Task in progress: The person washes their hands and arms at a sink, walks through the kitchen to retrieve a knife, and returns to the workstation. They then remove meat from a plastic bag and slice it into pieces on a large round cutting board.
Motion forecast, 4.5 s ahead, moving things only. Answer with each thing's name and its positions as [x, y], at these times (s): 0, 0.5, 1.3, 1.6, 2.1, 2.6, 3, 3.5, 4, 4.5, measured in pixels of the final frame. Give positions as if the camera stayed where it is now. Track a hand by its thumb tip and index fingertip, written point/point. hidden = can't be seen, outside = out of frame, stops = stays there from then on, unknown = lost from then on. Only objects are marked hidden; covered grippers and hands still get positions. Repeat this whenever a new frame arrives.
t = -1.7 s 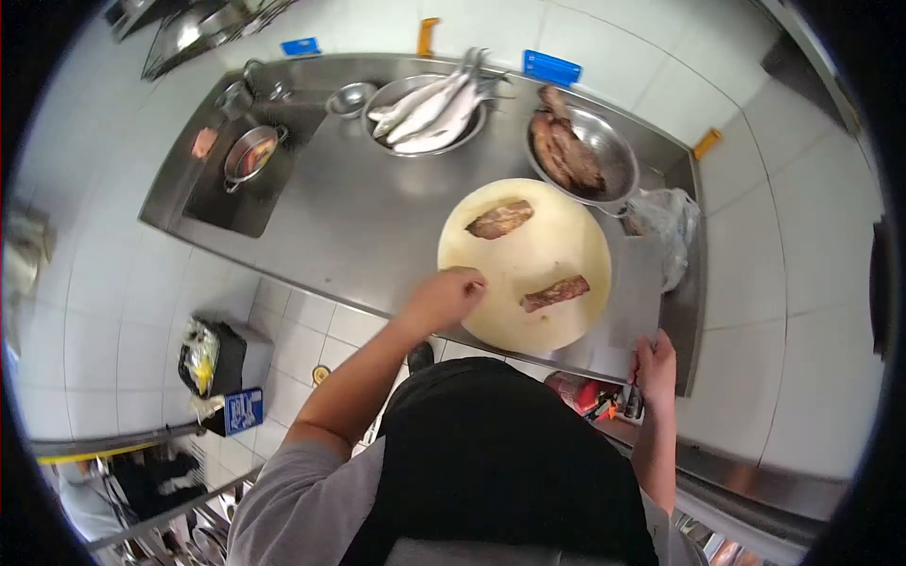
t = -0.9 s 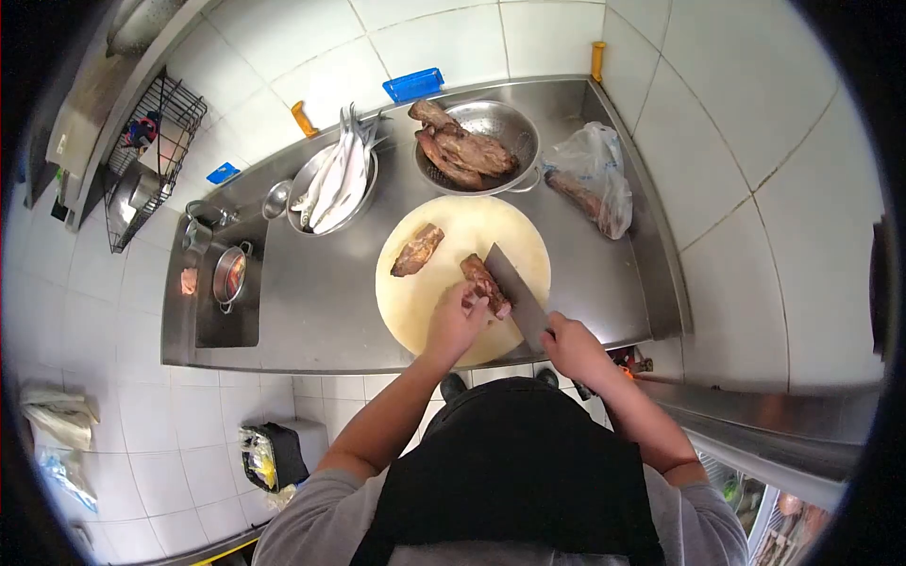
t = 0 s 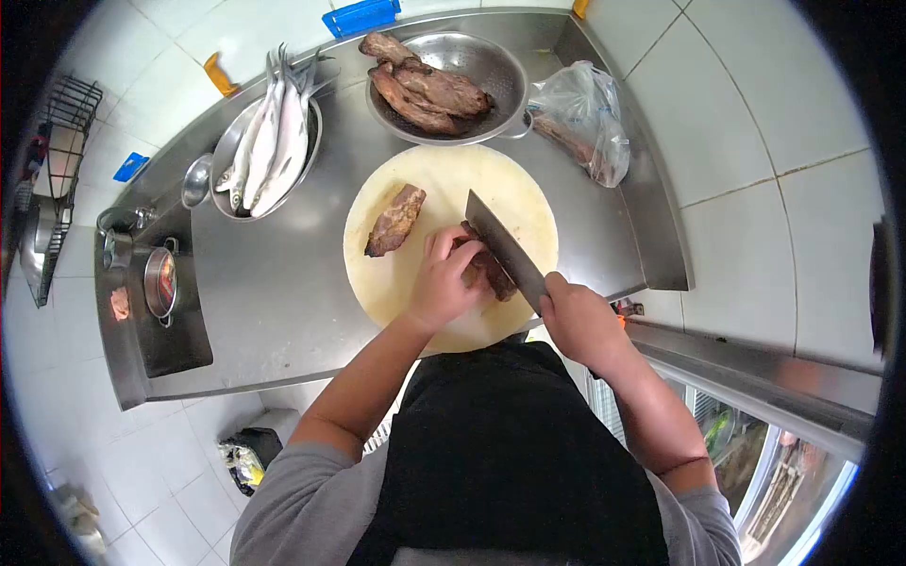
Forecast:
steel cleaver: [507, 252] [507, 245] [502, 245] [500, 243] [508, 268] [506, 285] [500, 266] [471, 228] [473, 233] [493, 278]
right hand: [547, 299]/[558, 295] [544, 303]/[553, 297] [538, 293]/[550, 286] [535, 289]/[546, 282] [548, 319]/[552, 309] [549, 350]/[550, 340] [545, 329]/[549, 318] [505, 274]/[516, 266] [504, 283]/[516, 274] [533, 332]/[534, 321]

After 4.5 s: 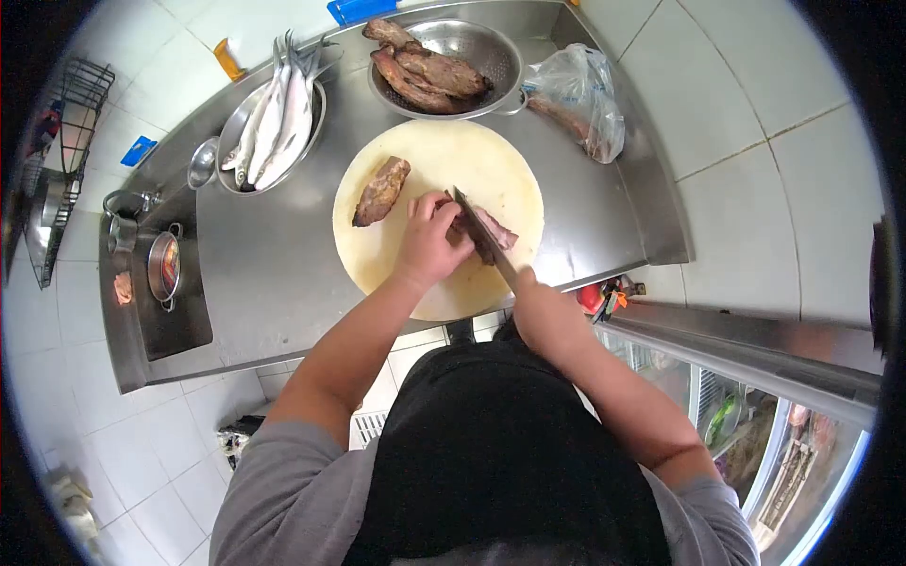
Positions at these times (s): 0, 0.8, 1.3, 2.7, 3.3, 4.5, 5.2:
steel cleaver: [487, 241] [502, 231] [495, 232] [473, 220] [464, 222] [465, 221] [459, 205]
dark rectangular piece of cured meat: [480, 232] [471, 233] stops
left hand: [464, 236]/[460, 211] [453, 229]/[453, 217] [456, 226]/[455, 213] [456, 235]/[453, 211] [449, 225]/[446, 210] stops
right hand: [529, 295]/[530, 285] [542, 297]/[550, 295] [537, 299]/[545, 290] [510, 264]/[517, 255] [507, 277]/[509, 269] [513, 278]/[515, 256] [495, 249]/[504, 236]

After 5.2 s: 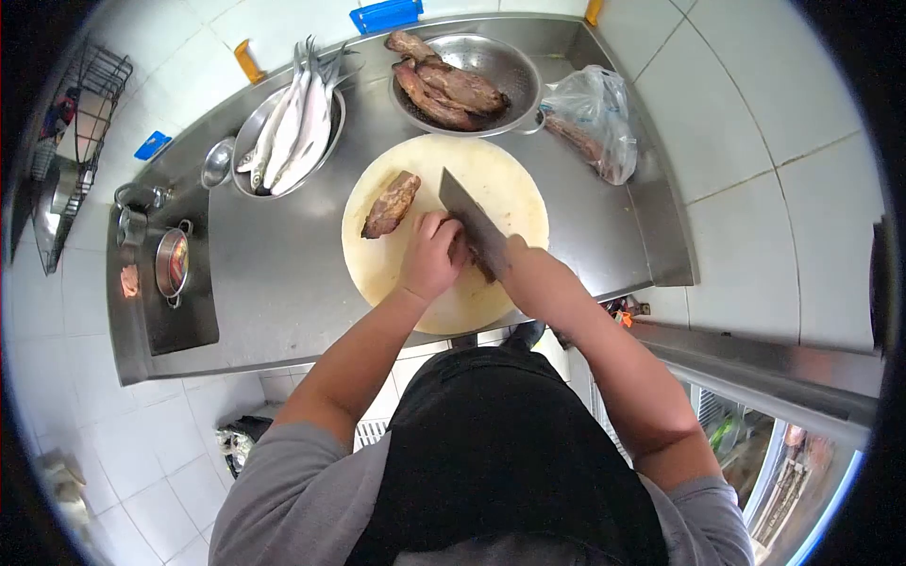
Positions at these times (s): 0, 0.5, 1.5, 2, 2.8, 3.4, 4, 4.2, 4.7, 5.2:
steel cleaver: [476, 224] [460, 219] [479, 257] [497, 244] [472, 233] [471, 236] [458, 227] [457, 235] [502, 241] [487, 268]
left hand: [459, 244]/[459, 226] [458, 245]/[455, 225] [450, 238]/[445, 229] [445, 236]/[441, 227] [446, 238]/[441, 220] [447, 240]/[442, 220] [450, 237]/[441, 220] [448, 240]/[438, 220] [447, 238]/[438, 225] [457, 289]/[450, 276]
right hand: [509, 268]/[518, 256] [500, 267]/[503, 251] [518, 308]/[520, 294] [535, 300]/[543, 288] [519, 284]/[523, 266] [519, 286]/[520, 267] [494, 273]/[499, 260] [498, 290]/[501, 278] [536, 294]/[548, 285] [524, 315]/[536, 305]

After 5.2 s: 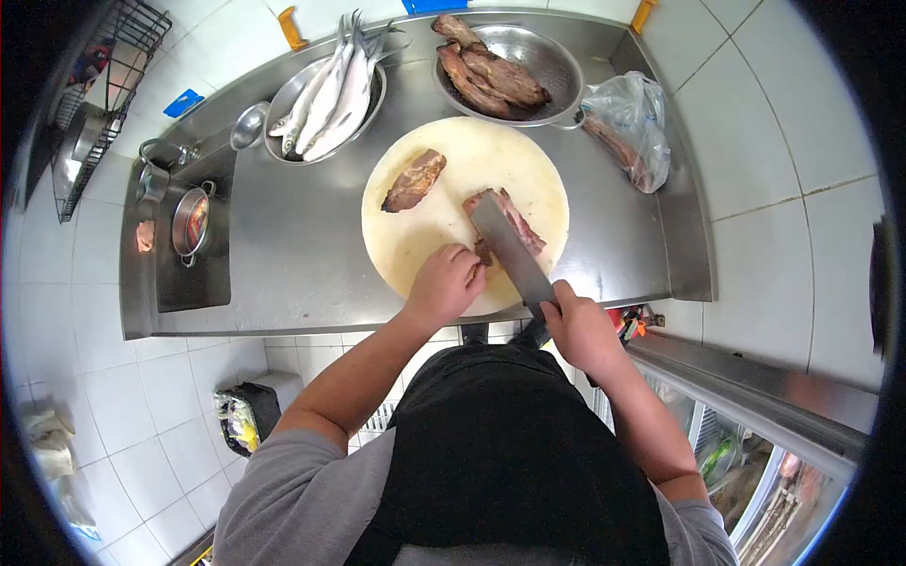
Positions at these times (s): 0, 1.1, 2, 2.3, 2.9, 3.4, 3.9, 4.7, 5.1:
steel cleaver: [514, 255] [515, 272] [504, 267] [492, 253] [512, 280] [574, 254] [580, 251] [575, 240] [571, 239]
golden-brown tapered piece of cured meat: [413, 180] [413, 180] [413, 180] [413, 180] [413, 180] [413, 180] [413, 180] [441, 126] [420, 141]
left hand: [481, 274]/[476, 260] [476, 267]/[475, 259] [479, 273]/[478, 256] [480, 272]/[479, 256] [478, 269]/[475, 257] [451, 230]/[458, 214] [479, 222]/[474, 201] [440, 141]/[446, 107] [513, 232]/[522, 217]
right hand: [546, 307]/[558, 298] [551, 322]/[563, 315] [540, 325]/[549, 315] [530, 309]/[537, 301] [553, 328]/[563, 319] [600, 304]/[612, 303] [609, 296]/[621, 292] [605, 287]/[614, 279] [601, 284]/[611, 278]

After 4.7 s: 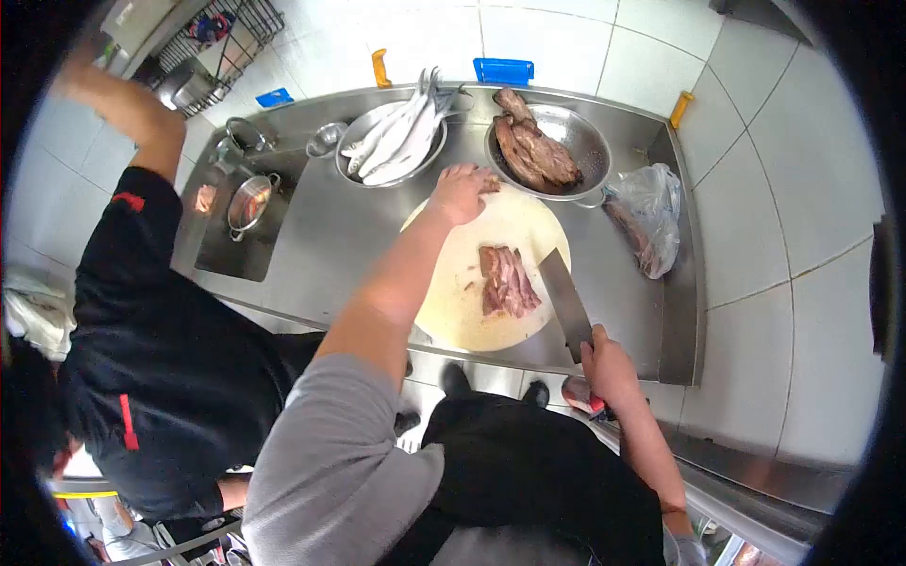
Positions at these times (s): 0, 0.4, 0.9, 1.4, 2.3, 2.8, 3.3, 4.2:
steel cleaver: [566, 301] [562, 299] [554, 286] [553, 286] [515, 281] [513, 283] [512, 283] [503, 281]
dark rectangular piece of cured meat: [507, 282] [507, 290] [499, 297] [491, 294] stops
golden-brown tapered piece of cured meat: [478, 184] [440, 195] stops
left hand: [476, 197]/[487, 170] [516, 285]/[528, 274] [514, 299]/[515, 270] [512, 308]/[518, 287] [509, 297]/[503, 283] [506, 292]/[499, 281] [505, 294]/[500, 282] [489, 284]/[487, 274]
right hand: [584, 347]/[595, 343] [580, 343]/[592, 340] [575, 339]/[586, 333] [575, 337]/[586, 333] [561, 337]/[536, 287] [557, 333]/[534, 284] [558, 333]/[536, 284] [545, 337]/[523, 289]

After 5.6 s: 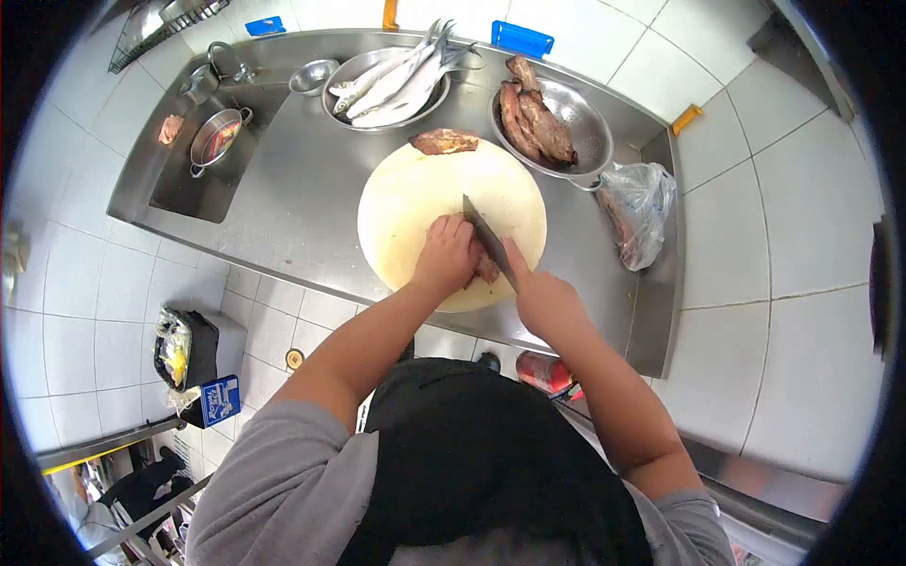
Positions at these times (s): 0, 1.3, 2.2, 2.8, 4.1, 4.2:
steel cleaver: [490, 241] [480, 237] [467, 222] [474, 212] [530, 235] [521, 233]
left hand: [473, 241]/[469, 234] [459, 232]/[453, 219] [456, 230]/[450, 219] [450, 230]/[445, 219] [497, 229]/[497, 220] [498, 234]/[497, 224]
right hand: [528, 289]/[515, 238] [519, 289]/[504, 241] [505, 269]/[495, 224] [506, 266]/[501, 213] [557, 292]/[557, 240] [553, 290]/[548, 238]

